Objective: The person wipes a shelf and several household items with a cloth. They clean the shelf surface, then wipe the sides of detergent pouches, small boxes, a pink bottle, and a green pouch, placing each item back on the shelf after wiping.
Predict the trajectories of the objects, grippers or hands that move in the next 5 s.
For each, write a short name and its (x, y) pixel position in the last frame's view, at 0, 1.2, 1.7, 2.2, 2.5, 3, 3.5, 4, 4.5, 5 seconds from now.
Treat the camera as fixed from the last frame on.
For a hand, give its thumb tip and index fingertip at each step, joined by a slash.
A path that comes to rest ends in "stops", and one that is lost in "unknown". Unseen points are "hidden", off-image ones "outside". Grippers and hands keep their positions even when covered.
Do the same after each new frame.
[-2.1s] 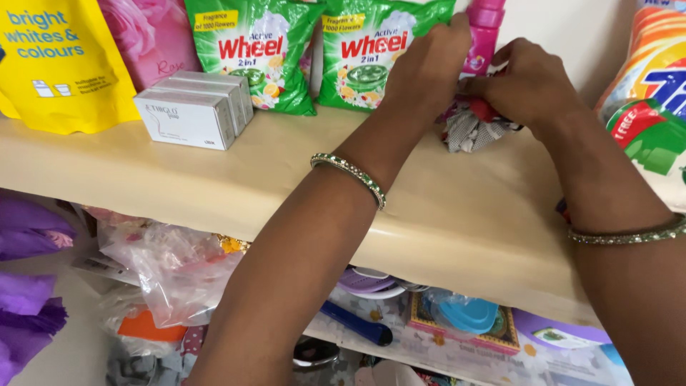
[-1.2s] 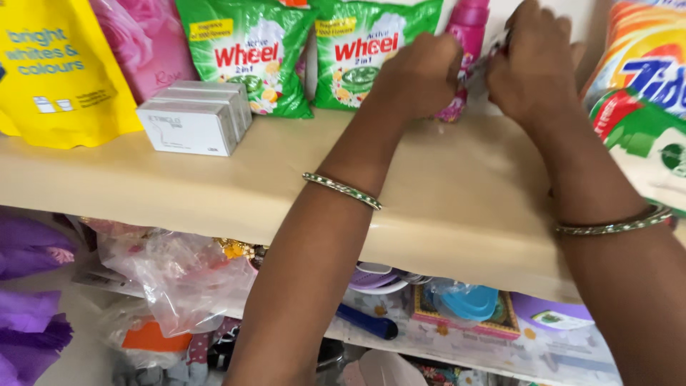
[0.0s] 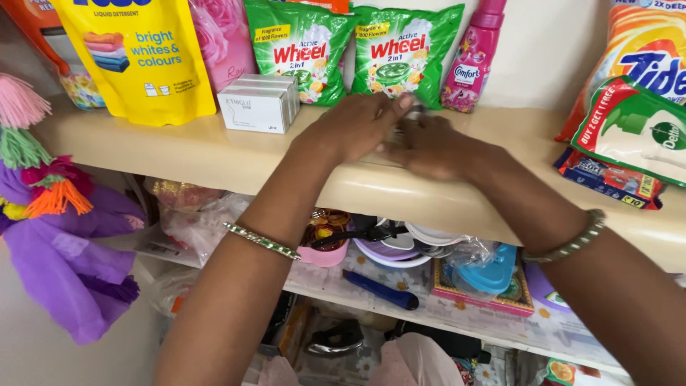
patterned red, white and black cloth: (405, 123) (521, 203) outside outside outside (519, 104) (508, 30) (416, 57) (420, 80) (426, 99)
green Dettol refill pouch: (643, 131) (643, 131) (668, 146) outside (657, 92) (481, 75) (439, 84) (429, 101) (427, 92) (443, 78)
left hand: (410, 99)/(389, 117) (557, 148)/(524, 168) (602, 139)/(581, 122) (666, 86)/(679, 64) unknown
right hand: (381, 146)/(397, 125) (561, 203)/(526, 195) outside outside outside (521, 49)/(533, 55) (499, 32)/(513, 14) (427, 75)/(417, 33) (418, 111)/(412, 49) (392, 188)/(402, 109)

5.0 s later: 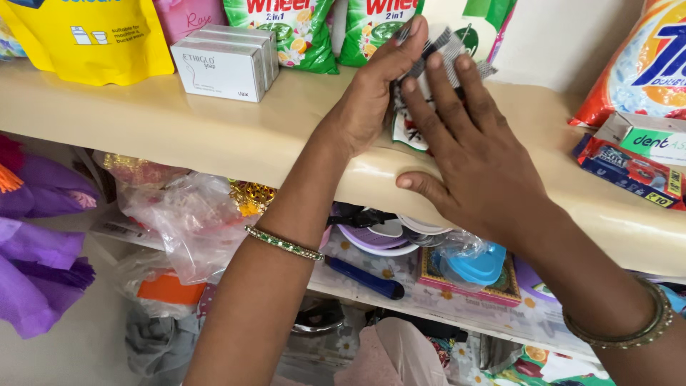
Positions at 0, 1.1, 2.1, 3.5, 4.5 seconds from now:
patterned red, white and black cloth: (442, 70) (549, 75) (454, 135) (407, 109) (443, 84)
green Dettol refill pouch: (450, 48) (444, 52) (438, 50) (437, 57) (413, 51)
left hand: (413, 26)/(441, 30) (394, 12)/(449, 21) (388, 11)/(432, 16) (381, 25)/(422, 17) (383, 21)/(414, 24)
right hand: (395, 176)/(412, 82) (542, 74)/(540, 43) (456, 153)/(450, 119) (430, 146)/(390, 116) (447, 89)/(462, 7)

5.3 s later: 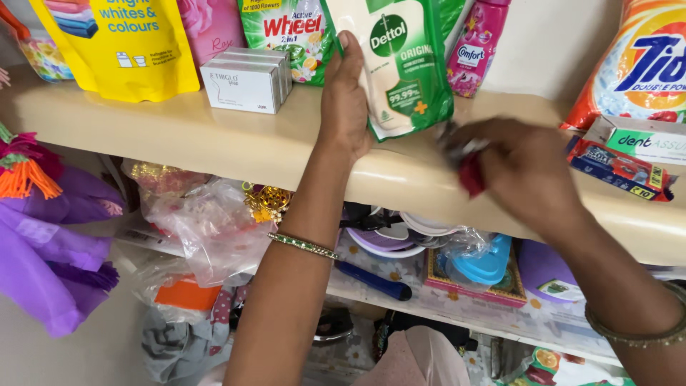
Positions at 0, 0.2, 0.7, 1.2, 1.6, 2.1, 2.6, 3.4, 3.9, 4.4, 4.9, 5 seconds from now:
patterned red, white and black cloth: (467, 161) (494, 91) (456, 135) (401, 100) (510, 50) (434, 24) (419, 32) (402, 144) (426, 64) (429, 132) (386, 98) (384, 110)
green Dettol refill pouch: (394, 54) (404, 51) (443, 45) (413, 37) (419, 57) (403, 63) (401, 58) (404, 56) (393, 70) (414, 67) (405, 61) (400, 67)
left hand: (346, 34)/(377, 25) (346, 31)/(377, 22) (398, 44)/(369, 4) (374, 37)/(386, 10) (357, 30)/(402, 10) (385, 39)/(420, 27) (368, 38)/(427, 27) (352, 34)/(402, 26) (349, 39)/(403, 31) (363, 34)/(398, 16) (348, 36)/(391, 32) (349, 39)/(392, 37)
right hand: (492, 147)/(459, 128) (501, 89)/(482, 78) (428, 96)/(454, 59) (416, 151)/(401, 102) (513, 35)/outside (404, 70)/outside (402, 75)/outside (411, 187)/(396, 145) (421, 53)/outside (433, 149)/(430, 109) (418, 149)/(376, 114) (419, 157)/(376, 127)

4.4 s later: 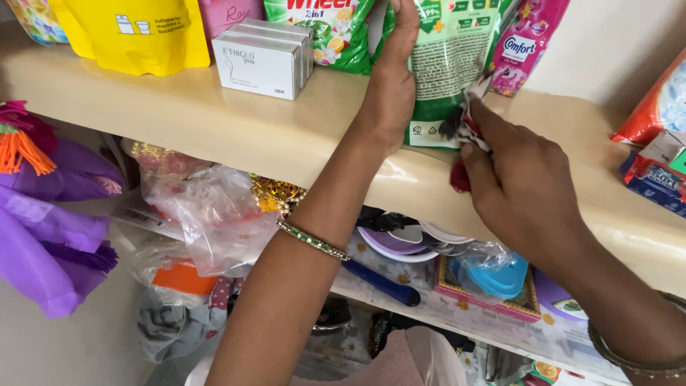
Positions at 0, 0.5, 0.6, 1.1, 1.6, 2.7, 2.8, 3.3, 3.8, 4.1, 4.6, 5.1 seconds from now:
patterned red, white and black cloth: (466, 129) (421, 88) (418, 101) (458, 165) (474, 139) (266, 37) (290, 55) (310, 75) (337, 90) (338, 90) (362, 99) (362, 106)
green Dettol refill pouch: (450, 54) (441, 46) (434, 52) (439, 55) (472, 38) outside outside (119, 1) outside outside outside outside
stack of small white Ethiglo boxes: (264, 59) (264, 59) (264, 59) (264, 59) (264, 59) (264, 59) (264, 59) (259, 70) (281, 80) (283, 76) (290, 81) (284, 74)
left hand: (397, 12)/outside (381, 14)/(428, 11) (381, 17)/(428, 17) (383, 14)/(424, 1) (443, 33)/(460, 7) outside outside (137, 11)/outside (195, 11)/outside (217, 11)/outside (209, 72)/(162, 15) (217, 65)/(175, 22)
right hand: (471, 148)/(469, 102) (453, 147)/(410, 105) (453, 156)/(408, 120) (491, 181)/(448, 162) (424, 148)/(503, 82) (211, 21)/outside (229, 37)/outside (262, 81)/(292, 36) (285, 94)/(309, 37) (285, 93)/(309, 35) (314, 104)/(340, 39) (308, 111)/(336, 57)

